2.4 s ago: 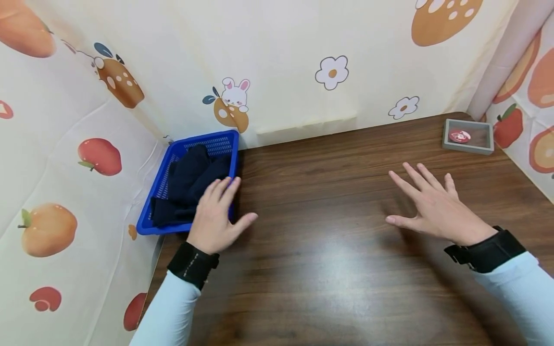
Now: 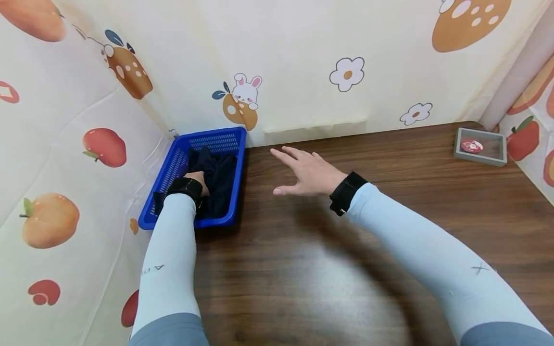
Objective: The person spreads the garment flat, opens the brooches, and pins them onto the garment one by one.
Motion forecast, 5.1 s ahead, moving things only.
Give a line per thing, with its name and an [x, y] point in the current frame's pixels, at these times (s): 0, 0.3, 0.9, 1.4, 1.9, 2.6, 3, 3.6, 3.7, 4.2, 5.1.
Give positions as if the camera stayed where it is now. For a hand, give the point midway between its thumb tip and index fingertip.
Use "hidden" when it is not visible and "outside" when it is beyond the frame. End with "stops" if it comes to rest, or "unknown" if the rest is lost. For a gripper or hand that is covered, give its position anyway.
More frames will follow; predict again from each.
navy button-up shirt: [215, 183] [215, 183] [217, 181] [216, 182] [212, 181] [205, 156] [222, 132] [274, 136] [280, 140] [319, 155] [341, 197]
left hand: [203, 187] [204, 184] [206, 184] [206, 186] [200, 176] [180, 147] [192, 134] [245, 145] [254, 148] [290, 165] [310, 197]

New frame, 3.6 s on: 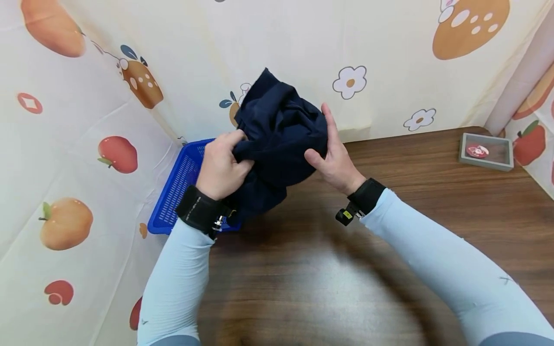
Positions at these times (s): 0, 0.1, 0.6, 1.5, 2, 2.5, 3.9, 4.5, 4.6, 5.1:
navy button-up shirt: [277, 140] [283, 144] [319, 157] [343, 199] [348, 208] [347, 215] [342, 230] stops
left hand: [250, 150] [259, 153] [294, 169] [314, 201] [318, 209] [321, 218] [307, 250] [307, 196] [309, 191] [315, 203]
right hand: [318, 123] [320, 125] [348, 140] [372, 224] [380, 236] [383, 241] [400, 255] [397, 198] [389, 190] [377, 186]

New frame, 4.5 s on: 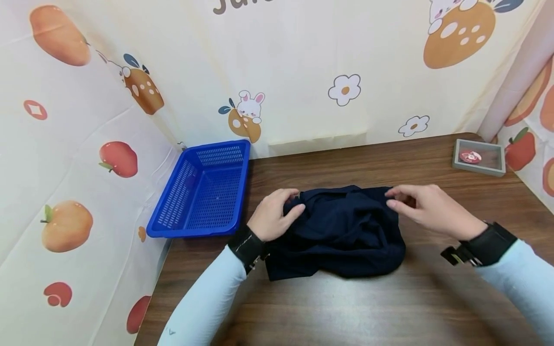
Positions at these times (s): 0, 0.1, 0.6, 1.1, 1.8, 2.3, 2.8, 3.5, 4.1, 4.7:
navy button-up shirt: [338, 233] [338, 233] [339, 231] [340, 231] [351, 226] [355, 226] [358, 229] [360, 252] [357, 268] [357, 275]
left hand: [302, 200] [304, 195] [311, 206] [311, 210] [311, 204] [321, 243] [331, 244] [347, 240] [314, 234] [298, 231]
right hand: [390, 202] [382, 194] [371, 190] [367, 190] [384, 186] [401, 174] [400, 179] [359, 213] [322, 242] [319, 256]

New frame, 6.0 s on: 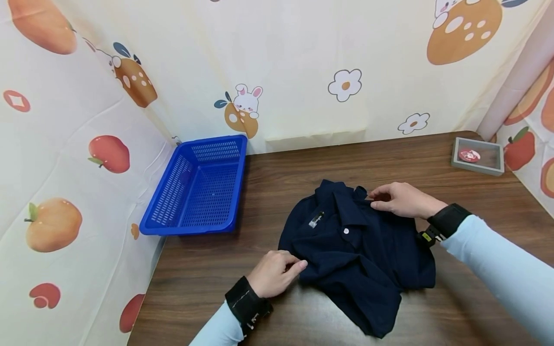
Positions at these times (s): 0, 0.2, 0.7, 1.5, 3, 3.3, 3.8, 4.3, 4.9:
navy button-up shirt: [359, 252] [359, 251] [363, 250] [361, 223] [363, 213] [358, 221] [354, 230] [354, 235] [354, 237]
left hand: [306, 268] [307, 272] [296, 237] [271, 187] [248, 161] [268, 164] [283, 180] [281, 193] [273, 204]
right hand: [372, 201] [374, 208] [385, 193] [431, 152] [499, 120] [448, 144] [419, 171] [415, 185] [430, 202]

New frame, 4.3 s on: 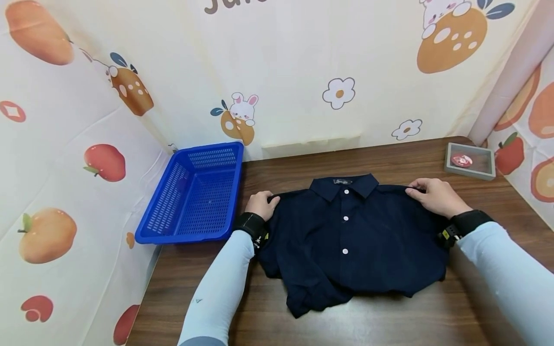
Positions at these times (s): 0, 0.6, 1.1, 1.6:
left hand: [277, 199] [269, 209] [264, 212] unknown
right hand: [409, 190] [424, 206] [431, 200] unknown

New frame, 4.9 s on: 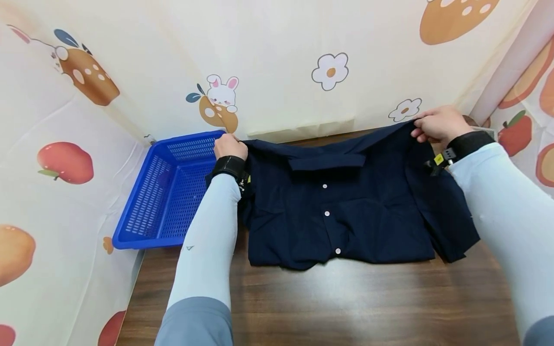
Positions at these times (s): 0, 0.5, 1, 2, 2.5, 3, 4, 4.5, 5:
navy button-up shirt: [339, 202] [337, 196] [332, 190] stops
left hand: [238, 145] [241, 143] [243, 150] [263, 143] [282, 152] [283, 155] [265, 212] [244, 247] [247, 253]
right hand: [414, 120] [399, 118] [392, 122] [379, 122] [357, 142] [354, 145] [399, 171] [417, 219] [422, 240]

